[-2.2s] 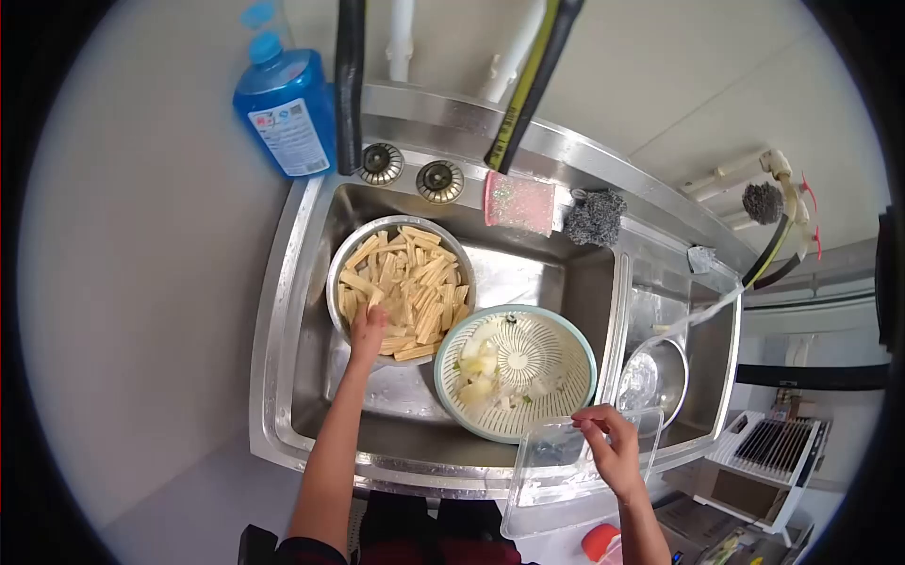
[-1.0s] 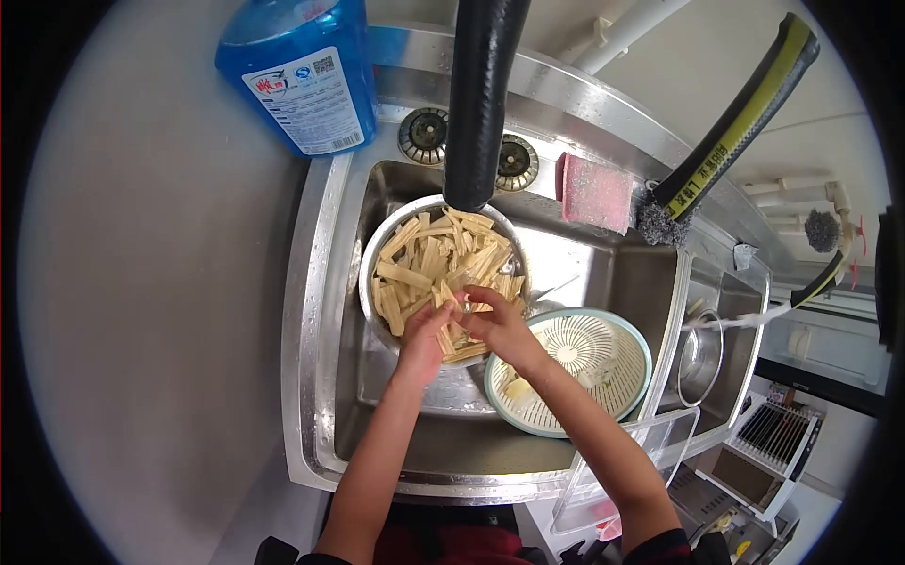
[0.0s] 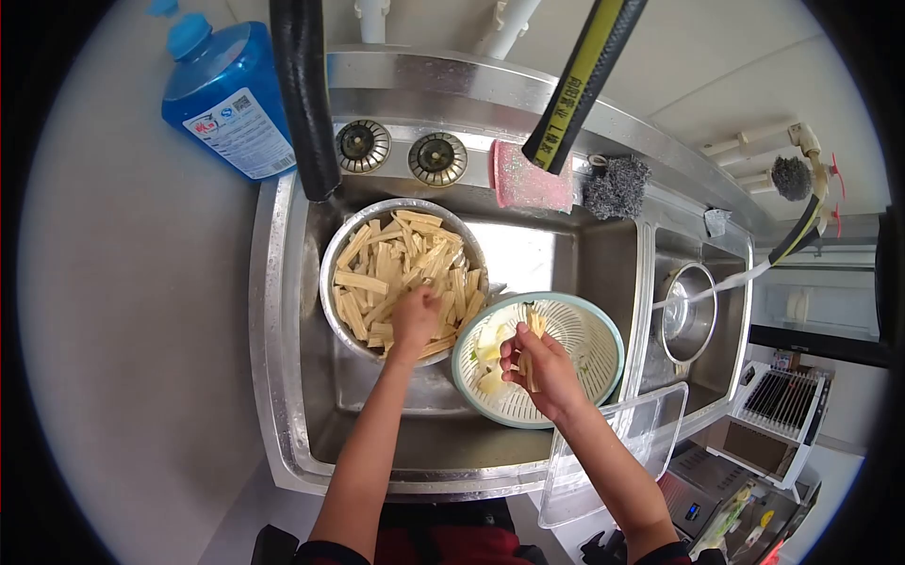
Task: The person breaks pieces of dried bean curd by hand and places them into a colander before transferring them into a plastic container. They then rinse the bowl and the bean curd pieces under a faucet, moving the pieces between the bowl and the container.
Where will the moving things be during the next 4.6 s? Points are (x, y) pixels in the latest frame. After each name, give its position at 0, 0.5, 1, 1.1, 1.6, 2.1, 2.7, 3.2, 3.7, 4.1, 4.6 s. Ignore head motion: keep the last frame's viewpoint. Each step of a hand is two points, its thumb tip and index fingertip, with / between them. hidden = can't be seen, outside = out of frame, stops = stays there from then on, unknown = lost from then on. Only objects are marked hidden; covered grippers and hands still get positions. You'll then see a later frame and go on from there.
small steel bowl: (686, 314) (686, 314) (686, 314) (686, 314) (685, 309) (672, 313) (663, 326) stops
handful of bean curd sticks: (532, 346) (521, 320) (709, 328) (682, 312) (682, 312) (682, 312) hidden hidden hidden hidden hidden
handful of bean curd sticks: hidden hidden hidden hidden (403, 326) (433, 301) (424, 323) (652, 365) hidden hidden hidden
handful of bean curd sticks: hidden hidden hidden hidden hidden hidden hidden hidden hidden (406, 313) (339, 327)
left hand: (437, 297)/(428, 296) (509, 348)/(504, 315) (450, 322)/(437, 311) (445, 319)/(431, 314) (402, 326)/(406, 316) (443, 312)/(426, 303) (416, 301)/(430, 320) (651, 400)/(653, 344) (454, 305)/(442, 292) (402, 322)/(406, 311) (343, 313)/(351, 332)
right hand: (523, 327)/(513, 338) (512, 318)/(498, 308) (709, 326)/(702, 331) (688, 340)/(685, 344) (646, 332)/(650, 324) (638, 341)/(631, 327) (597, 361)/(592, 345) (651, 328)/(633, 321) (587, 306)/(589, 290) (445, 296)/(449, 293) (388, 275)/(397, 255)

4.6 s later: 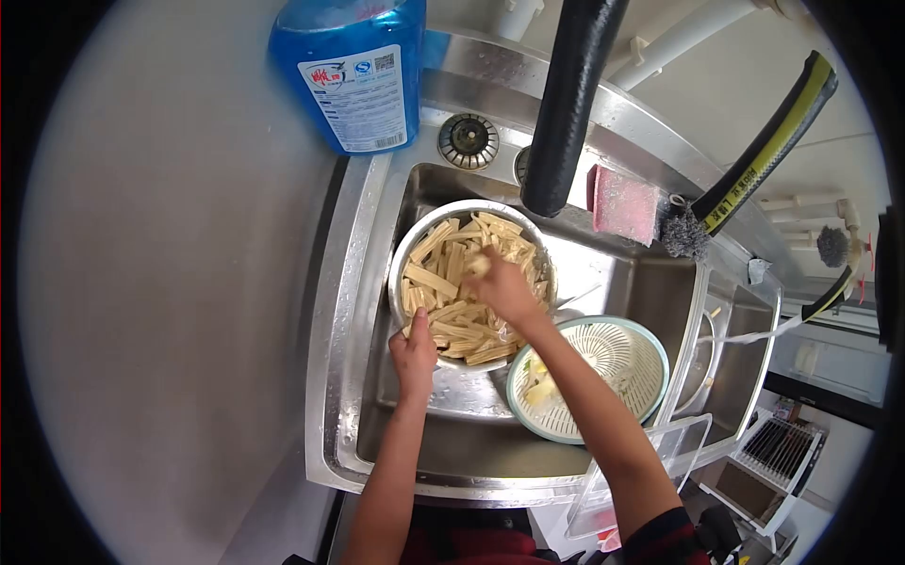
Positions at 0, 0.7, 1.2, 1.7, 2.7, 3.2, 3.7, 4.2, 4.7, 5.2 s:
handful of bean curd sticks: (414, 325) (420, 300) (418, 312) (424, 311) (567, 345) (641, 372) (628, 366) (695, 390) hidden hidden
handful of bean curd sticks: hidden hidden (475, 312) (506, 318) (735, 355) (732, 362) hidden hidden hidden hidden
left hand: (421, 311)/(426, 332) (433, 312)/(415, 299) (430, 313)/(427, 296) (430, 302)/(433, 286) (556, 316)/(570, 312) (650, 366)/(650, 356) (645, 348)/(645, 346) (702, 358)/(705, 354) (465, 324)/(459, 310) (451, 304)/(442, 294)
right hand: (471, 278)/(479, 259) (420, 285)/(432, 263) (472, 329)/(470, 309) (493, 319)/(486, 307) (751, 329)/(739, 334) (659, 390)/(661, 371) (670, 384)/(662, 393) (686, 403)/(689, 384) (718, 363)/(723, 348) (475, 322)/(476, 314)

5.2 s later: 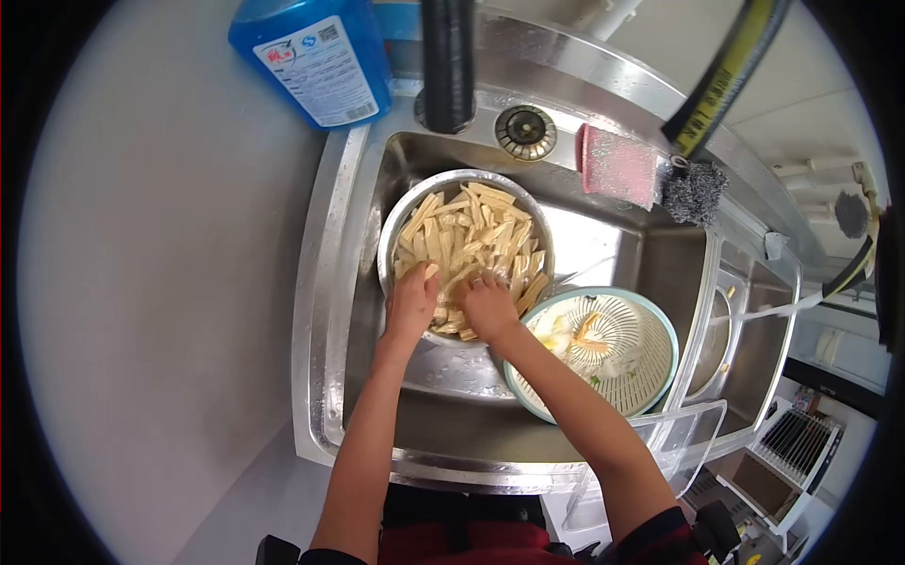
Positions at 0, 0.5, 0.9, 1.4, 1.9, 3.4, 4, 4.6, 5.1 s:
handful of bean curd sticks: (430, 273) (453, 301) (424, 266) (448, 294) (450, 290) hidden hidden hidden hidden
handful of bean curd sticks: hidden (494, 239) (460, 298) (502, 235) (463, 312) hidden hidden hidden hidden
handful of bean curd sticks: hidden hidden hidden hidden hidden hidden (417, 246) (402, 285) (430, 273)
handful of bean curd sticks: hidden hidden hidden hidden hidden hidden hidden (468, 251) (463, 271)
left hand: (437, 275)/(430, 266) (445, 309)/(443, 295) (418, 276)/(418, 259) (453, 303)/(446, 298) (442, 297)/(441, 295) (762, 357)/(749, 363) (428, 258)/(412, 233) (412, 284)/(409, 284) (441, 280)/(429, 280)
right hand: (468, 296)/(468, 287) (481, 252)/(489, 251) (456, 304)/(462, 292) (486, 245)/(488, 237) (472, 319)/(471, 306) (777, 348)/(762, 347) (462, 294)/(456, 282) (458, 260)/(472, 262) (449, 276)/(462, 278)

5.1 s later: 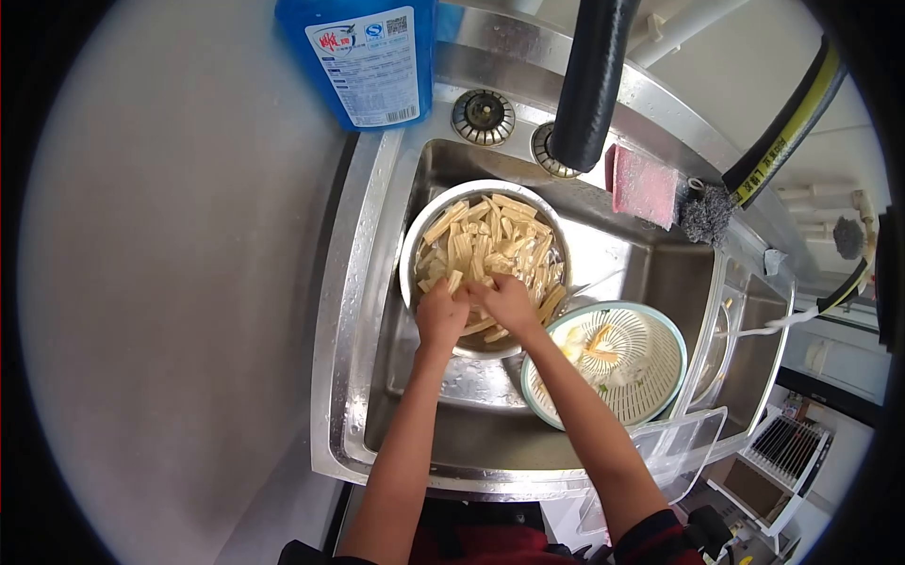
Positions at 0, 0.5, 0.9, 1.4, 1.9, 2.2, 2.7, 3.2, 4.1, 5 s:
handful of bean curd sticks: (452, 284) (407, 349) (428, 342) (462, 329) (751, 357) hidden hidden hidden hidden hidden
handful of bean curd sticks: (488, 282) (446, 289) (482, 292) (580, 278) (752, 353) hidden hidden hidden hidden hidden
handful of bean curd sticks: hidden hidden hidden hidden hidden hidden (470, 266) (426, 307) stops
handful of bean curd sticks: hidden hidden hidden hidden hidden hidden hidden (480, 283) (505, 286) (550, 261)
left hand: (464, 291)/(451, 290) (421, 336)/(422, 332) (438, 322)/(440, 319) (471, 307)/(476, 341) (769, 316)/(763, 337) (637, 319)/(638, 311) (474, 276)/(461, 267) (437, 307)/(434, 298) (436, 295)/(431, 275) (453, 307)/(456, 302)
right hand: (475, 287)/(486, 289) (432, 305)/(446, 287) (483, 273)/(464, 277) (569, 262)/(562, 281) (762, 332)/(747, 335) (741, 333)/(740, 332) (489, 296)/(495, 284) (483, 288)/(494, 271) (505, 301)/(507, 294) (548, 244)/(543, 235)

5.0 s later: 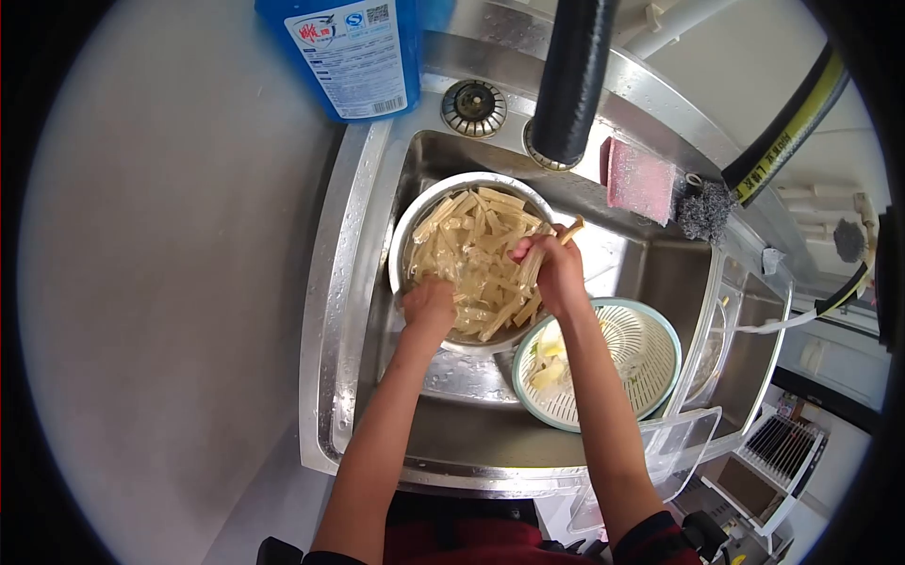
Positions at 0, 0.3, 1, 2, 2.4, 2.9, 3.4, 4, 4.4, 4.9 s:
handful of bean curd sticks: (417, 299) (416, 305) (454, 306) (752, 350) hidden hidden hidden hidden hidden hidden
handful of bean curd sticks: (542, 256) (495, 314) (529, 304) (747, 380) hidden hidden hidden hidden hidden hidden
handful of bean curd sticks: hidden hidden hidden hidden hidden (476, 277) (442, 289) (435, 281) (501, 329) (580, 385)
handful of bean curd sticks: hidden hidden hidden hidden hidden hidden (516, 313) (502, 300) (492, 311) (536, 243)
left hand: (443, 301)/(446, 296) (444, 308)/(443, 305) (451, 277)/(458, 258) (769, 328)/(761, 333) (585, 293)/(581, 288) (486, 279)/(481, 285) (421, 264)/(460, 278) (446, 283)/(444, 286) (597, 433)/(595, 387) (487, 306)/(483, 290)
right hand: (539, 238)/(535, 229) (505, 309)/(499, 299) (512, 264)/(507, 278) (764, 350)/(747, 344) (738, 315)/(738, 307) (510, 275)/(529, 275) (528, 306)/(519, 293) (510, 311)/(496, 294) (502, 320)/(489, 302) (520, 252)/(525, 251)

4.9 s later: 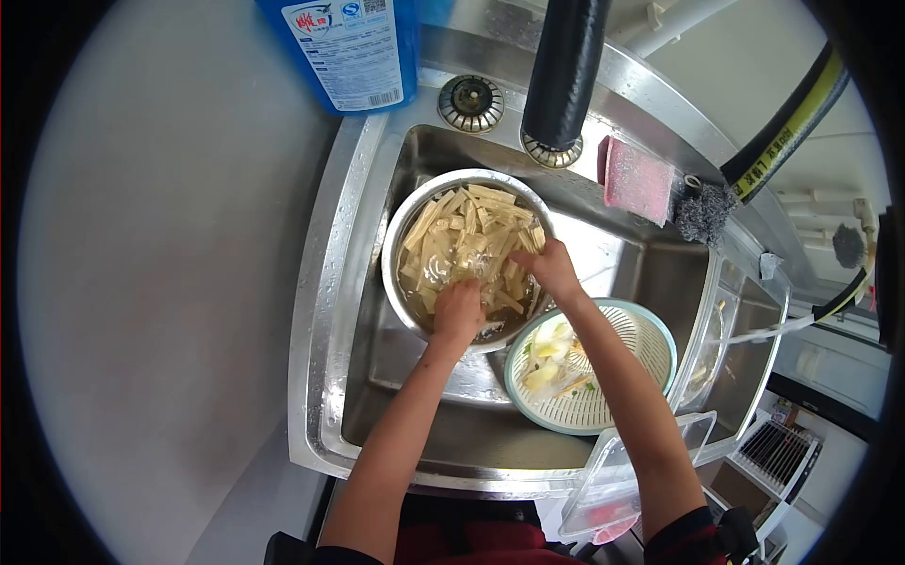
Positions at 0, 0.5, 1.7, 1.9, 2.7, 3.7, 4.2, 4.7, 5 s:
handful of bean curd sticks: (532, 242) (516, 249) (610, 333) (697, 377) hidden hidden hidden hidden hidden
handful of bean curd sticks: hidden (419, 277) (497, 285) (645, 312) hidden hidden hidden hidden hidden
handful of bean curd sticks: hidden hidden hidden hidden hidden (436, 239) (412, 281) (430, 270) (445, 276)
handful of bean curd sticks: hidden hidden hidden hidden hidden (512, 254) (458, 281) (522, 276) (474, 313)
left hand: (480, 304)/(476, 288) (437, 284)/(423, 274) (499, 288)/(507, 327) (646, 325)/(629, 364) (534, 311)/(533, 303) (448, 242)/(431, 232) (411, 260)/(425, 258) (447, 281)/(440, 274) (445, 283)/(439, 277)
right hand: (515, 251)/(520, 249) (501, 258)/(513, 255) (595, 318)/(581, 327) (690, 362)/(676, 365) (740, 334)/(733, 325) (499, 258)/(510, 255) (458, 292)/(465, 275) (500, 283)/(499, 275) (472, 331)/(474, 319)

